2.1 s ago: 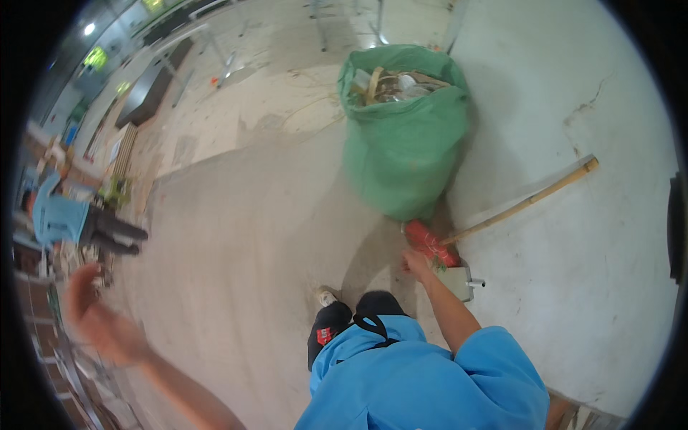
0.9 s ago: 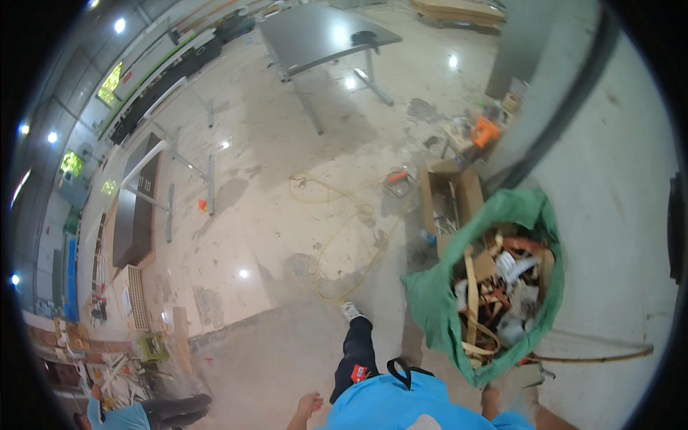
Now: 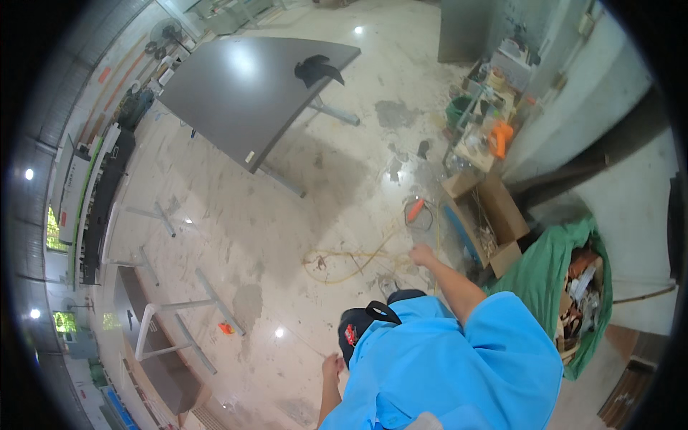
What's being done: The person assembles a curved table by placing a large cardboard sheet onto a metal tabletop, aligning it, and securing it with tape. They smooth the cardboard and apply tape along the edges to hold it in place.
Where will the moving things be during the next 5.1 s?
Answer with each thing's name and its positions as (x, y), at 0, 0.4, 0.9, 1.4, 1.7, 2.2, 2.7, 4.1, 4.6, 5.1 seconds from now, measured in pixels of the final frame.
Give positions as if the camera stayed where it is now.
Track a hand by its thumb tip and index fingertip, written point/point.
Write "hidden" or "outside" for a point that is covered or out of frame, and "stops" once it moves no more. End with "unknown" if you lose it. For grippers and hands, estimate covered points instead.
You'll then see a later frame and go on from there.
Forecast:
black cloth: (316, 70) (316, 70) (311, 69) (256, 103) (197, 172) (175, 186) (148, 172) (164, 97) (162, 122) (141, 153)
left hand: (335, 353)/(340, 355) (299, 311)/(305, 312) (212, 225)/(218, 226) (234, 262)/(240, 267) (192, 213)/(201, 214) (172, 184)/(176, 180) (146, 170)/(151, 166) (153, 105)/(155, 105) (166, 95)/(170, 98) (167, 93)/(172, 97)
right hand: (411, 253)/(414, 253) (325, 201)/(328, 201) (311, 77)/(320, 68) (253, 109)/(254, 102) (194, 168)/(196, 168) (170, 185)/(172, 178) (148, 171)/(145, 170) (160, 98)/(162, 92) (157, 120)/(158, 123) (138, 155)/(139, 156)

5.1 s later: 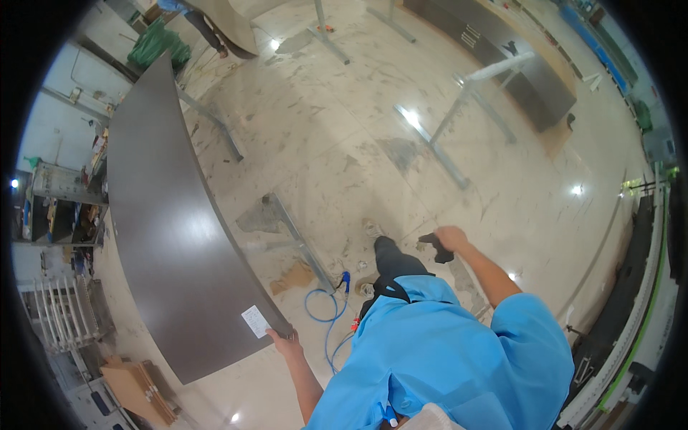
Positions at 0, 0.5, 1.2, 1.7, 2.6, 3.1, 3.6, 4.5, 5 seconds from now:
black cloth: (436, 245) (446, 87) (470, 84) stops
left hand: (265, 330)/(274, 325) (279, 328)/(293, 327) (311, 304)/(320, 303) (332, 327)/(340, 322) (303, 250)/(308, 252) (309, 245)/(315, 249) (315, 240)/(320, 244) (329, 299)/(334, 299) (314, 280)/(318, 281)
right hand: (437, 228)/(442, 234) (472, 78)/(467, 80) (480, 173)/(481, 176) (378, 157)/(380, 159) (430, 198)/(431, 203) (361, 144)/(363, 148) (339, 138)/(342, 142) (345, 192)/(347, 194) (383, 185)/(388, 190)

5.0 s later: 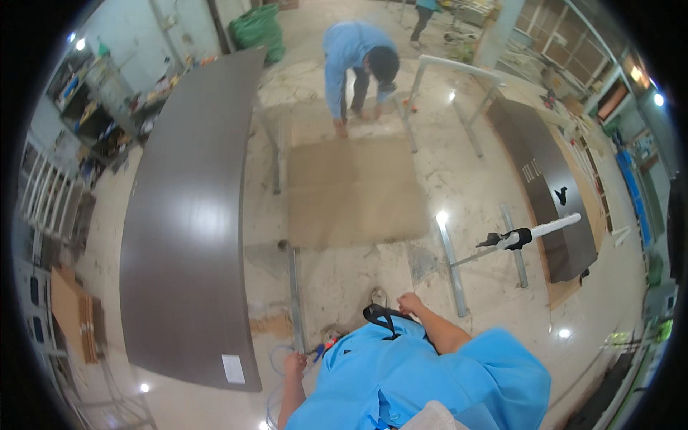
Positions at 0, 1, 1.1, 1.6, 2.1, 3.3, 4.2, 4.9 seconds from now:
left hand: (297, 351)/(300, 353) (345, 250)/(341, 255) (362, 220)/(358, 226) (446, 164)/(444, 167) (475, 135)/(472, 139) (489, 87)/(488, 92) (447, 45)/(446, 48) (466, 10)/(466, 10)
right hand: (396, 299)/(398, 305) (458, 209)/(454, 213) (471, 207)/(468, 210) (497, 195)/(495, 196) (531, 146)/(528, 149) (514, 71)/(513, 73) (486, 15)/(489, 18) (475, 12)/(475, 13)

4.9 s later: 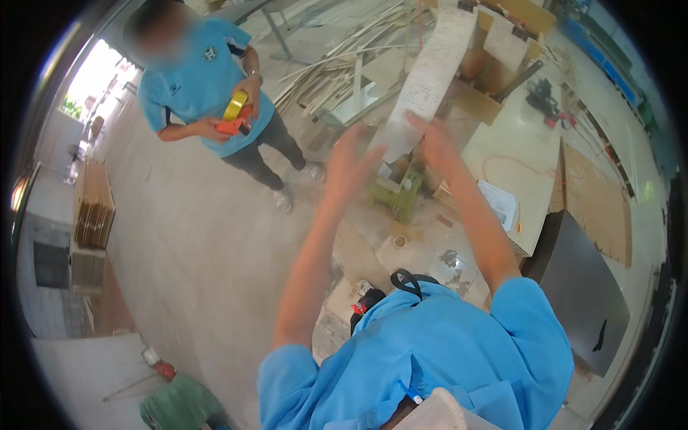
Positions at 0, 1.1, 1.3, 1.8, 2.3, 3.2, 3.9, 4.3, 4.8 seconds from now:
long white strip of labels: (429, 83) (440, 63) (440, 63) hidden hidden hidden hidden hidden hidden
small white paper label: hidden (421, 227) (368, 284) (329, 395) outside hidden hidden hidden hidden
left hand: (373, 151)/(364, 138) (408, 217)/(409, 221) (356, 287)/(362, 283) (334, 392)/(333, 388) outside outside outside outside outside
right hand: (411, 113)/(406, 108) (388, 125)/(381, 109) (376, 274)/(359, 260) (316, 406)/(317, 401) outside outside outside outside outside

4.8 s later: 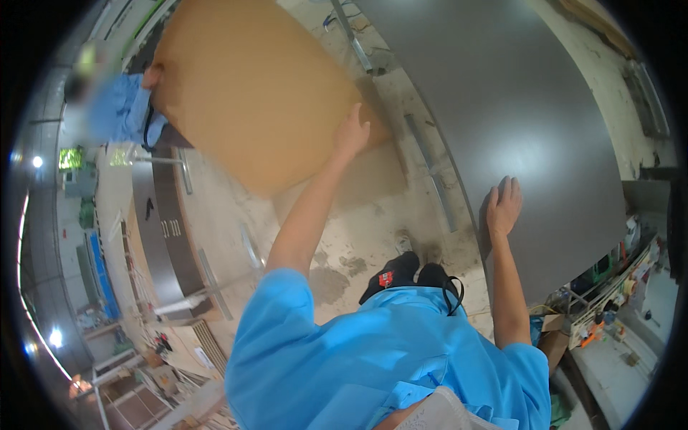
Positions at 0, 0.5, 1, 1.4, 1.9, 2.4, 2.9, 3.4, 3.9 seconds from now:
large brown cardboard sheet: (269, 102) (285, 105) (302, 132) (313, 170) (304, 236) (319, 297) (304, 353) (302, 364) (302, 407)
left hand: (368, 125)/(358, 107) (341, 88)/(330, 64) (284, 96)/(278, 80) (339, 204)/(338, 189) (360, 294)/(363, 283) (336, 349)/(323, 345) (324, 377)/(333, 365) (317, 409)/(325, 403) (326, 423)/(331, 417)
right hand: (496, 187)/(511, 176) (495, 194)/(508, 182) (495, 199)/(508, 185) (475, 181)/(485, 166) (392, 287)/(392, 269) (390, 334)/(393, 332) (390, 374)/(389, 372) (378, 416)/(378, 415) outside

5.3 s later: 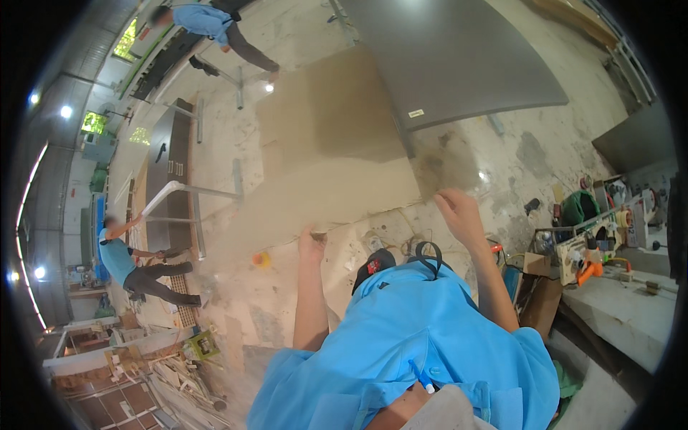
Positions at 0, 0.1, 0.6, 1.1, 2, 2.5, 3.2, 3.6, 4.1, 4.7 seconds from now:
large brown cardboard sheet: (328, 156) (332, 161) (336, 161) (333, 142) (317, 138) (309, 141) (302, 147) stops
left hand: (311, 223)/(314, 222) (322, 227)/(324, 227) (330, 239)/(336, 240) (317, 219)/(322, 220) (329, 211)/(331, 213) (330, 208)/(335, 209) stops
right hand: (439, 199)/(440, 195) (439, 196)/(440, 194) (430, 124)/(433, 120) (431, 94)/(445, 86) (434, 97)/(447, 88) stops

